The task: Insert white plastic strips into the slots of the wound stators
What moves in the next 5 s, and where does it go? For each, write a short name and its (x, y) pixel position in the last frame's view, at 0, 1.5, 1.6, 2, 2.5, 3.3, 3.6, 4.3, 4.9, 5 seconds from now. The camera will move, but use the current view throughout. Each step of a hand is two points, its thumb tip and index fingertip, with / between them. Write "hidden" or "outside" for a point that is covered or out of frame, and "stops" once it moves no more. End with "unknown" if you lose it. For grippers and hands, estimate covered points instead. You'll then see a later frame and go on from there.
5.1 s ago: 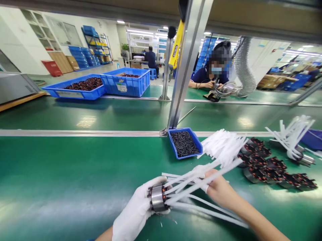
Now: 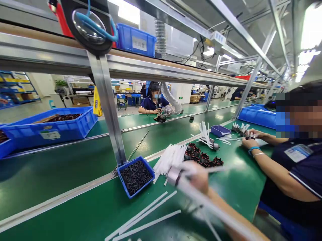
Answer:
wound stator with steel casing: (175, 176) (224, 151) (224, 151) (224, 151) (224, 151) (224, 151) hidden hidden hidden hidden
wound stator with steel casing: hidden (205, 222) outside hidden hidden outside outside outside outside outside
white plastic strip: (137, 216) (137, 216) (137, 216) (139, 217) (138, 225) (134, 240) outside outside outside outside
right hand: (181, 174)/(180, 172) (211, 230)/(201, 215) outside (148, 214)/(149, 219) (149, 210)/(145, 213) (140, 240)/outside outside outside outside outside

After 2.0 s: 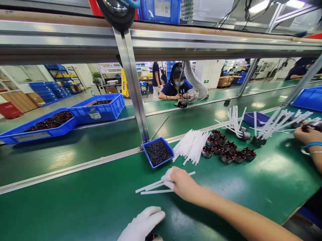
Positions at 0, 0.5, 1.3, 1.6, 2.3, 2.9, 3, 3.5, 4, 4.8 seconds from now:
wound stator with steel casing: hidden hidden (148, 203) (150, 206) (153, 213) (154, 218) (154, 219) (150, 217) (141, 213) (144, 202)
white plastic strip: (160, 182) (159, 187) (157, 196) (158, 200) (163, 206) (164, 204) (164, 204) (166, 203) (174, 206) (175, 196)
white plastic strip: (170, 181) (170, 181) (170, 181) (170, 181) (170, 181) (170, 181) (170, 181) (170, 181) (177, 187) (167, 184)
right hand: (167, 181)/(168, 186) (168, 179)/(165, 181) (161, 196)/(156, 200) (158, 199)/(154, 205) (160, 206)/(150, 209) (162, 209)/(154, 212) (162, 209)/(157, 215) (166, 193)/(169, 200) (173, 189)/(172, 192) (165, 186)/(162, 188)

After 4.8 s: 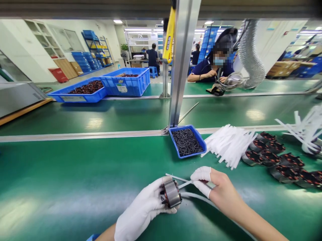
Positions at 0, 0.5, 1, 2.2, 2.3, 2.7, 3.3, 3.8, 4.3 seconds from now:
wound stator with steel casing: (171, 194) (178, 200) (178, 204) (176, 215) (176, 214) (177, 215) (168, 211) (164, 199) (172, 198)
white plastic strip: (214, 204) hidden hidden hidden hidden hidden (190, 227) (225, 201) (231, 196)
white plastic strip: (197, 181) (194, 191) hidden hidden hidden hidden (204, 216) (217, 208) (228, 227)
white plastic strip: (194, 183) (194, 183) (194, 183) (194, 183) (194, 183) (194, 183) (204, 187) (200, 182) (185, 193)
left hand: (176, 204)/(177, 180) (179, 210)/(182, 185) (173, 208)/(181, 185) (169, 214)/(188, 197) (169, 213)/(189, 198) (171, 212)/(185, 201) (172, 201)/(173, 183) (170, 197)/(171, 180) (177, 201)/(177, 183)
right hand: (195, 183)/(190, 184) (190, 197)/(185, 197) (190, 200)/(187, 199) (186, 202)/(176, 204) (186, 202)/(176, 204) (186, 199)/(180, 196) (183, 191)/(183, 194) (202, 183)/(201, 183) (188, 194)/(184, 196)

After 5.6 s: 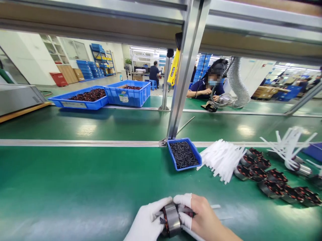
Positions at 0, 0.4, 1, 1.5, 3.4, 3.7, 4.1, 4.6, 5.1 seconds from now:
wound stator with steel casing: (171, 220) (172, 217) (173, 220) (174, 227) hidden (158, 215) (159, 210) (163, 209) (171, 214)
white plastic strip: hidden hidden hidden hidden (226, 150) (210, 169) (201, 193) (198, 192) (190, 203)
left hand: (167, 222)/(178, 201) (168, 225)/(177, 202) (168, 220)/(178, 203) (166, 228)/(181, 214) unknown
right hand: (180, 212)/(172, 205) (180, 210)/(178, 215) (182, 209)/(178, 214) (187, 218)/(179, 225) (221, 144)/(220, 142) (214, 170)/(209, 168) (206, 194)/(207, 201) (202, 193)/(200, 198) (188, 207)/(191, 215)

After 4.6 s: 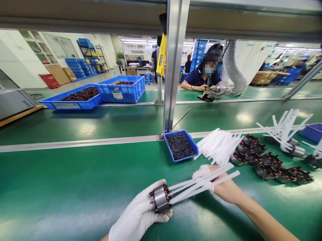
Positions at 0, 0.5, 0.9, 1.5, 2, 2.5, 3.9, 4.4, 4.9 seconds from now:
wound stator with steel casing: (161, 199) (169, 202) (169, 204) (171, 209) (177, 215) (176, 218) hidden hidden hidden
white plastic strip: (194, 181) (186, 191) (184, 194) (185, 202) hidden hidden hidden hidden hidden
white plastic strip: hidden hidden hidden hidden hidden hidden (224, 141) (228, 141) (243, 158)
left hand: (163, 204)/(164, 182) (168, 204)/(169, 185) (169, 199)/(171, 186) (166, 208)/(173, 190) (167, 217)/(177, 198) (166, 220)/(178, 202) unknown
right hand: (198, 181)/(196, 186) (184, 195)/(187, 202) (184, 200)/(189, 206) (182, 199)/(179, 203) (177, 215)/(171, 213) (181, 216)/(178, 223) (223, 148)/(220, 148) (228, 143)/(222, 141) (222, 155)/(218, 153)

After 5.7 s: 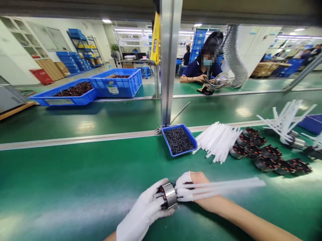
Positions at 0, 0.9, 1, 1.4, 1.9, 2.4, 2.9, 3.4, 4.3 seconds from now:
wound stator with steel casing: (168, 195) (172, 203) (173, 204) (173, 208) (172, 210) (172, 209) (162, 207) (155, 196) (169, 197)
white plastic strip: (184, 190) (190, 193) (191, 193) (196, 196) (194, 194) (196, 191) hidden hidden hidden
white plastic strip: hidden hidden hidden hidden hidden hidden (221, 145) (215, 153) (187, 188)
left hand: (169, 195)/(169, 181) (164, 206)/(177, 186) (164, 206)/(177, 186) (164, 207)/(176, 203) (165, 207)/(176, 203) (164, 207)/(176, 197) (166, 200)/(169, 189) (162, 194)/(164, 178) (170, 197)/(170, 180)
right hand: (181, 193)/(181, 197) (181, 199)/(173, 190) (181, 201)/(171, 192) (178, 209)/(171, 196) (178, 206)/(170, 194) (176, 206)/(171, 199) (223, 146)/(215, 146) (214, 156)/(209, 158) (176, 199)/(172, 199)

